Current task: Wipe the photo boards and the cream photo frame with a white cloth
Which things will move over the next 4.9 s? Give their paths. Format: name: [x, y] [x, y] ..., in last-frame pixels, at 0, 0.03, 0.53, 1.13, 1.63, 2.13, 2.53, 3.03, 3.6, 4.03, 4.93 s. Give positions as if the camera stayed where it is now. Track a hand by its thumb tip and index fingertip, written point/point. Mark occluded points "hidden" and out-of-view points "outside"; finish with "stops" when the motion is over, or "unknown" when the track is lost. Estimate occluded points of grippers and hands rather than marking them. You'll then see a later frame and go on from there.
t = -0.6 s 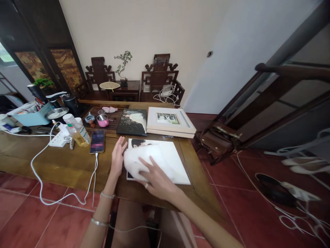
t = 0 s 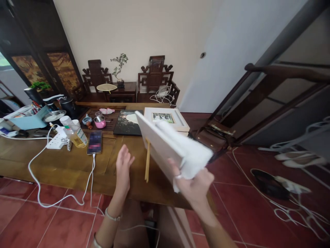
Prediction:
white photo board with wooden stand: [162, 153] [165, 152] [162, 161] [149, 160] [148, 158] stops
white cloth: [190, 156] [197, 156] [191, 183] [193, 166] [179, 167] [178, 172] [169, 146] [174, 161] [177, 171] [164, 147] [157, 146]
left hand: [128, 153]/[126, 145] [131, 155]/[127, 149] [134, 157]/[133, 157] [130, 147]/[129, 149] [136, 153]/[128, 147] [137, 157]/[134, 147] [137, 155]/[134, 145] [134, 154]/[134, 145] [133, 152]/[133, 144] stops
right hand: [171, 163]/[179, 175] [176, 159]/[184, 171] [195, 162]/[190, 158] [196, 182]/[192, 190] [183, 186]/[170, 185] [179, 191]/[166, 185] [165, 156]/[157, 150] [174, 174]/[166, 172] [174, 184]/[166, 181] [155, 151]/[150, 147] [147, 152]/[142, 147]

